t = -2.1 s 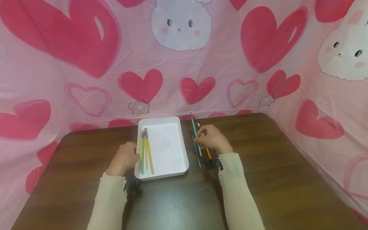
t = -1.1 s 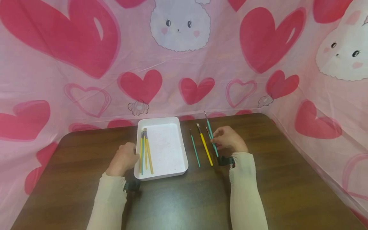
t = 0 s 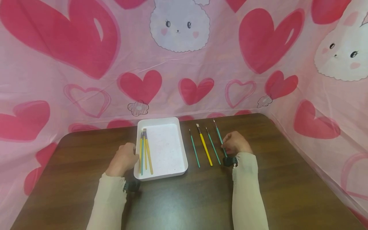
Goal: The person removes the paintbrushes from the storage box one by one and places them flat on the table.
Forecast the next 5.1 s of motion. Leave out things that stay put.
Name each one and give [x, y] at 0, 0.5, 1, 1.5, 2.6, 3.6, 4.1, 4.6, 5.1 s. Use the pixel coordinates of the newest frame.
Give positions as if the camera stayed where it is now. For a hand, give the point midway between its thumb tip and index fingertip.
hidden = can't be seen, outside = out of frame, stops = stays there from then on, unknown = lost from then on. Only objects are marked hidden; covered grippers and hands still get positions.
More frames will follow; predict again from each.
right hand: [224, 147] [226, 150] [225, 149] [217, 141] [187, 139] [157, 153] [150, 161] [153, 163] [153, 165]

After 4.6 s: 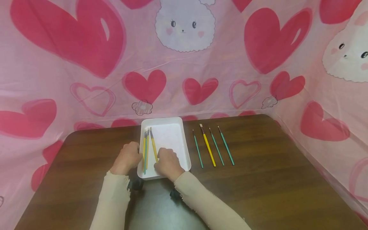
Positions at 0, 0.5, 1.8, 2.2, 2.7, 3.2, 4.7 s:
thick yellow paintbrush: [155, 149] [156, 151] [164, 144] [169, 143] [176, 137] [186, 134] [212, 132]
right hand: [156, 163] [157, 165] [166, 156] [171, 153] [178, 149] [188, 144] [215, 142]

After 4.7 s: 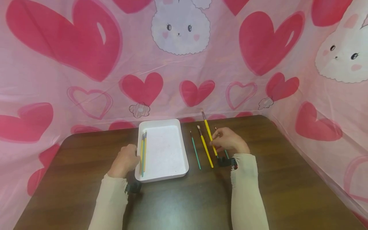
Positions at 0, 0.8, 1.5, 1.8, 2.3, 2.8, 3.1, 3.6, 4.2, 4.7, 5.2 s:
thick yellow paintbrush: [209, 134] [221, 136] [228, 138] [229, 140] [230, 143] stops
right hand: [212, 143] [224, 145] [233, 149] [234, 151] [236, 153] [236, 153] [235, 150] [220, 137] [192, 135] [173, 140] [163, 148]

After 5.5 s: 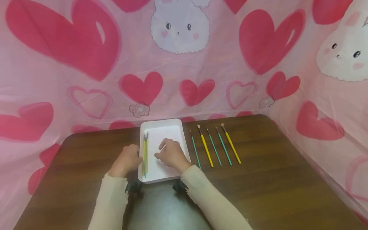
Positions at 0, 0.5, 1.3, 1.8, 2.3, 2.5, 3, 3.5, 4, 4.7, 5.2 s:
thin yellow paintbrush: [148, 153] [148, 153] [147, 150] [147, 152] [153, 146] [156, 145] [166, 144] [178, 136] [187, 133] [199, 131] [207, 130]
right hand: [157, 153] [146, 159] [145, 160] [147, 161] [153, 157] [158, 154] [168, 154] [179, 147] [189, 144] [202, 142] [210, 140]

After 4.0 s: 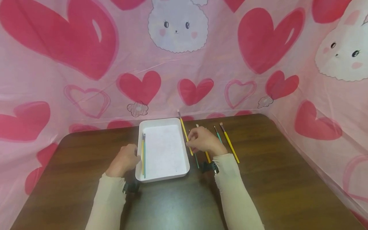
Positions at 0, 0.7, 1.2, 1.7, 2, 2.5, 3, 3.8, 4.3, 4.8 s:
thin yellow paintbrush: [186, 133] [197, 131] [205, 130] [213, 130] [217, 131] [227, 134] [233, 136] [238, 142] stops
right hand: [188, 144] [200, 142] [208, 140] [216, 141] [221, 141] [230, 142] [238, 146] [244, 151] [244, 148] [227, 136]

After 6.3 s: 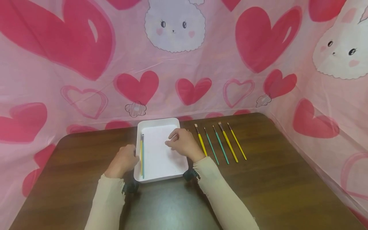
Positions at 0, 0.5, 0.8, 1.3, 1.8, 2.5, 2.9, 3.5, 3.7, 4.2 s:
teal paintbrush: [144, 157] [144, 157] [144, 157] [143, 155] [145, 155] [154, 152] [160, 149] [174, 142] [178, 140] [189, 135]
right hand: [167, 141] [146, 152] [141, 160] [141, 161] [145, 163] [155, 158] [161, 156] [174, 151] [178, 149] [190, 143]

